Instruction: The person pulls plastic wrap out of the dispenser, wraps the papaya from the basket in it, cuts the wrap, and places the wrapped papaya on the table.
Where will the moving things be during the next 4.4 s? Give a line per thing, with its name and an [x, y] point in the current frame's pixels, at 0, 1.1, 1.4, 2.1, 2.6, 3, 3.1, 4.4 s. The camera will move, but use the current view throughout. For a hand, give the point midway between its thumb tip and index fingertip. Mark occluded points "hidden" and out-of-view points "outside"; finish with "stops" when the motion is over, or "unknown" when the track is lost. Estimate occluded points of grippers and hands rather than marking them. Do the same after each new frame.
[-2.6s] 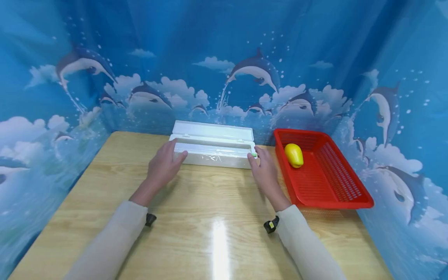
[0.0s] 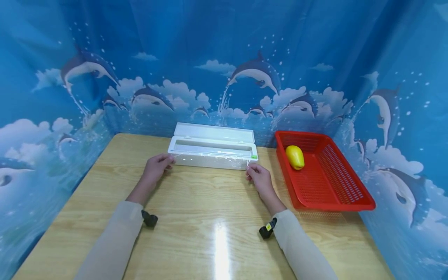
clear plastic wrap sheet: [212, 157] [212, 155] [213, 153] [213, 148] [213, 146] [213, 145] [213, 144] [214, 139]
left hand: [171, 157] [170, 152] [171, 148] [170, 140] [171, 135] [170, 132] [170, 131] [167, 121]
right hand: [246, 168] [251, 160] [252, 157] [253, 148] [256, 143] [258, 140] [258, 139] [263, 127]

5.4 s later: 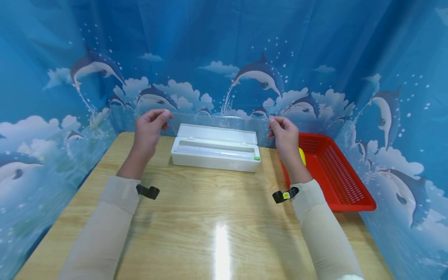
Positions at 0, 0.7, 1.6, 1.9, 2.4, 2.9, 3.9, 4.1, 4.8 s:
clear plastic wrap sheet: [218, 133] [219, 129] [221, 121] [222, 120] [221, 118] [221, 121] [217, 145] [217, 151] [214, 167]
left hand: [169, 112] [166, 104] [167, 89] [168, 87] [166, 83] [163, 90] [154, 139] [154, 147] [153, 168]
right hand: [270, 118] [272, 112] [278, 104] [280, 103] [282, 99] [283, 104] [285, 148] [283, 155] [272, 191]

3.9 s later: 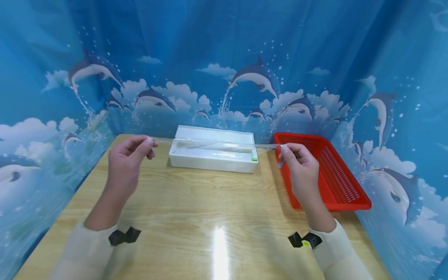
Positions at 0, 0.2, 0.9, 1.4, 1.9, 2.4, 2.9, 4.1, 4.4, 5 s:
clear plastic wrap sheet: [215, 145] [215, 151] [212, 167] [212, 179] [209, 187] [208, 193] stops
left hand: [152, 140] [152, 148] [151, 169] [154, 184] [150, 201] [150, 220] [151, 234] [153, 242] [154, 237] [155, 233]
right hand: [282, 148] [280, 155] [269, 191] [262, 214] [254, 233] [250, 243] [249, 248] [250, 241] [249, 237] [250, 231]

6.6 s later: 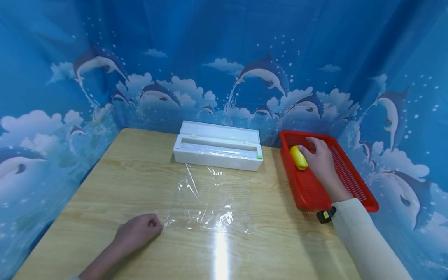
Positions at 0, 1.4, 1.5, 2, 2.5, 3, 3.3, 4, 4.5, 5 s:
yellow papaya: [299, 157] [299, 157] [299, 157] [299, 157] [299, 157] [299, 155] [300, 154] [300, 151] [303, 145] [305, 137]
right hand: [303, 141] [311, 130] [311, 131] [306, 137] unknown

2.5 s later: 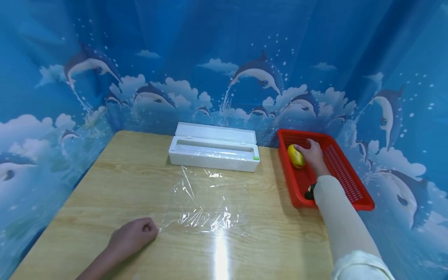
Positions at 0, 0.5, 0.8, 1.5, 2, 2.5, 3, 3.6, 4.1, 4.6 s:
yellow papaya: [296, 156] [296, 156] [296, 154] [296, 151] [300, 145] [301, 137] [286, 142] [263, 155] [236, 172] [217, 184]

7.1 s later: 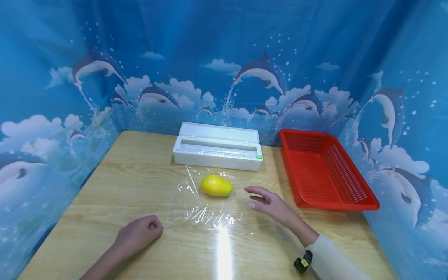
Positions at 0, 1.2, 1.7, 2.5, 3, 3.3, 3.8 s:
clear plastic wrap sheet: [213, 195] [213, 197] [213, 195] [213, 193] [214, 186] [215, 182] [216, 176]
left hand: [160, 231] [159, 232] [160, 231] [162, 225] [165, 208] [168, 198] [169, 182]
right hand: [248, 196] [251, 234] [251, 234] [257, 226] [263, 210] [263, 202] [264, 186]

